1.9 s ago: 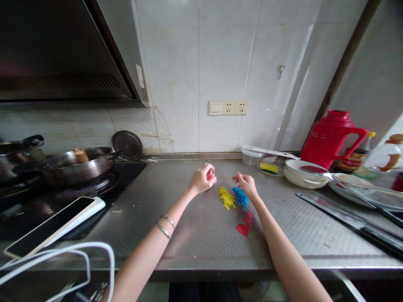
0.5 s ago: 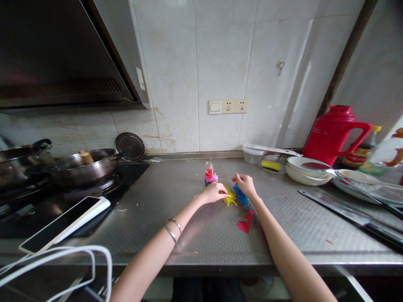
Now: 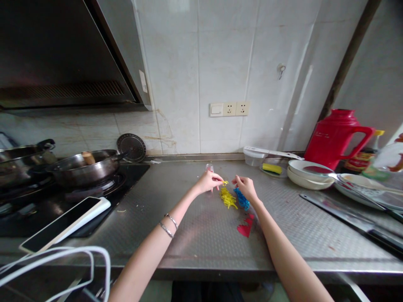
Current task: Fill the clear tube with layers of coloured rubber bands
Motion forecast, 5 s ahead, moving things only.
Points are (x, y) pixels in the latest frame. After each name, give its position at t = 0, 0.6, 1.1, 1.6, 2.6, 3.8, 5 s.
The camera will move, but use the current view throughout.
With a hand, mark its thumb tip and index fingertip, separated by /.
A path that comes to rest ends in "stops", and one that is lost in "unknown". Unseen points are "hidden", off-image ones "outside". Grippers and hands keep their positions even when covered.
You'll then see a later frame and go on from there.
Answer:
yellow rubber band: (225, 183) (209, 160) (209, 161) hidden hidden hidden hidden
yellow rubber band: hidden hidden hidden hidden (226, 193) (222, 171) (209, 165)
left hand: (224, 184)/(225, 184) (208, 160)/(208, 162) (206, 161)/(210, 164) (207, 164)/(214, 162) (196, 185)/(199, 185) (197, 188)/(200, 189) (197, 188)/(200, 189)
right hand: (235, 176)/(232, 183) (235, 176)/(232, 183) (234, 176)/(232, 184) (234, 176)/(231, 184) (228, 199)/(225, 196) (222, 173)/(222, 173) (210, 164)/(211, 166)

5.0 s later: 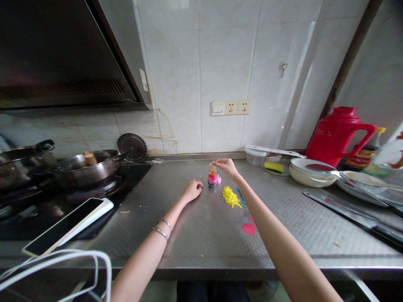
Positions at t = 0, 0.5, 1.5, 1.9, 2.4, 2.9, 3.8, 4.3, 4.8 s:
yellow rubber band: hidden hidden hidden hidden (226, 192) (214, 162) (214, 166) hidden hidden
left hand: (200, 187)/(203, 188) (200, 187)/(203, 188) (233, 205)/(231, 201) (231, 202)/(232, 203) (226, 192)/(227, 193) (212, 162)/(213, 163) (216, 163)/(215, 164) (201, 171)/(202, 174) (198, 179)/(199, 183)
right hand: (213, 163)/(214, 165) (219, 161)/(219, 163) (233, 171)/(232, 176) (233, 172)/(231, 176) (232, 172)/(231, 177) (232, 173)/(231, 176) (231, 173)/(230, 177) (229, 185)/(226, 185) (228, 191)/(226, 191)

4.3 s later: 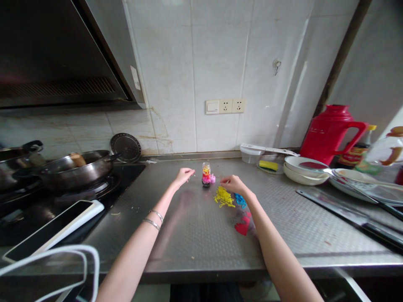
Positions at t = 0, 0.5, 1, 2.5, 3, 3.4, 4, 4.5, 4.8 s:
yellow rubber band: hidden hidden (220, 190) (213, 161) (205, 161) hidden hidden hidden hidden
yellow rubber band: hidden hidden hidden hidden (203, 192) (203, 192) (203, 191) (202, 191) (200, 179)
left hand: (195, 171)/(196, 174) (192, 179)/(193, 183) (191, 181)/(193, 184) (191, 183)/(193, 185) (191, 183)/(193, 186) (192, 184)/(193, 187) (205, 193)/(204, 192) (202, 191)/(203, 192) (200, 179)/(199, 180)
right hand: (223, 185)/(220, 184) (222, 190)/(220, 190) (221, 188)/(220, 189) (214, 162)/(213, 163) (206, 161)/(206, 161) (208, 161)/(207, 162) (220, 169)/(219, 170) (225, 174)/(224, 175) (227, 173)/(225, 175)

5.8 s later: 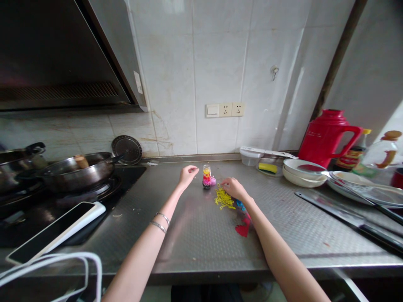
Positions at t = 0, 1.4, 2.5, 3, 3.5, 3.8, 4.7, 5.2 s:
yellow rubber band: hidden (218, 192) (215, 167) (206, 164) hidden hidden hidden hidden
left hand: (199, 168)/(199, 167) (189, 181)/(189, 183) (189, 181)/(190, 186) (188, 182)/(189, 186) (188, 182)/(189, 186) (188, 182)/(190, 187) (195, 181)/(196, 181) (202, 180)/(198, 183)
right hand: (225, 186)/(221, 186) (221, 191)/(219, 192) (216, 166)/(215, 167) (207, 162)/(206, 163) (207, 163)/(207, 163) (214, 166)/(213, 167) (222, 172)/(220, 177) (221, 173)/(219, 179)

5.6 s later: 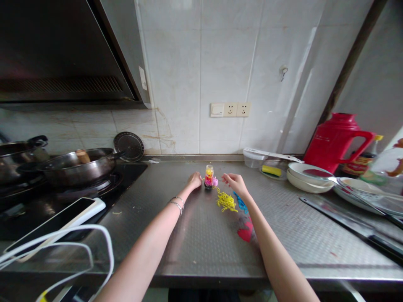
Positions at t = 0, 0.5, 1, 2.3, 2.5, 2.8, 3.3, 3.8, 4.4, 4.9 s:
right hand: (224, 174)/(221, 179) (224, 174)/(221, 180) (223, 176)/(220, 181) (219, 190)/(215, 189) (218, 190)/(215, 189) (218, 188)/(217, 189) (218, 189)/(215, 189) (219, 189)/(220, 191) (226, 192)/(226, 190) (231, 202)/(229, 199)

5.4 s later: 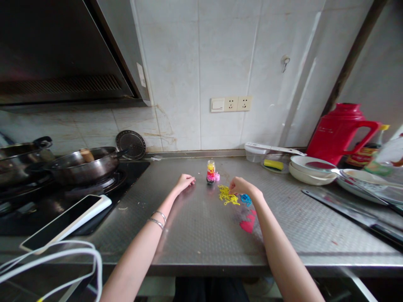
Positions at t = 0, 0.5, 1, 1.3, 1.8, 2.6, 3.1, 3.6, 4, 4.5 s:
yellow rubber band: hidden (225, 187) (224, 181) (218, 164) (211, 158) hidden hidden hidden hidden hidden
yellow rubber band: hidden hidden hidden hidden hidden hidden hidden (222, 194) (210, 166) (212, 158)
left hand: (195, 178)/(195, 182) (194, 178)/(195, 182) (192, 176)/(194, 181) (192, 176)/(194, 182) (192, 176)/(193, 182) (207, 190)/(202, 194) (223, 198)/(220, 194) (223, 194)/(222, 195) (212, 168)/(211, 169) (211, 160)/(210, 160)
right hand: (232, 194)/(231, 194) (227, 189)/(226, 190) (226, 180)/(226, 182) (220, 164)/(221, 166) (213, 160)/(212, 160) (233, 177)/(232, 180) stops

